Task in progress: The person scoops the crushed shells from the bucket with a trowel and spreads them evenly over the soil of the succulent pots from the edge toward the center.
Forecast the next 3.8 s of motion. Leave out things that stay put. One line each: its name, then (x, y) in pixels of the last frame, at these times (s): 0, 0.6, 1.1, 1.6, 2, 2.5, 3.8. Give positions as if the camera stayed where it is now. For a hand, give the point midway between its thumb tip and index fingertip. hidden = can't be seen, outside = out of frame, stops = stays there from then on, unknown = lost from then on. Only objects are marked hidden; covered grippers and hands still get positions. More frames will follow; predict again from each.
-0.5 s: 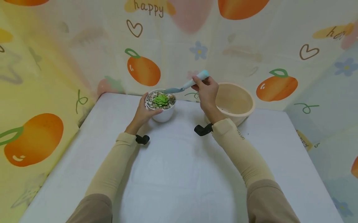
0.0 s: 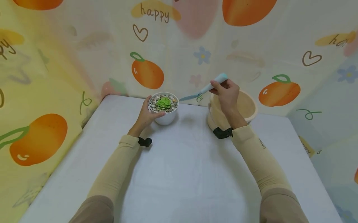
light blue trowel: (204, 90) (228, 85) (241, 87) (237, 96) (233, 99) (230, 103) (236, 108)
right hand: (209, 81) (234, 76) (245, 77) (239, 86) (235, 92) (230, 97) (245, 98)

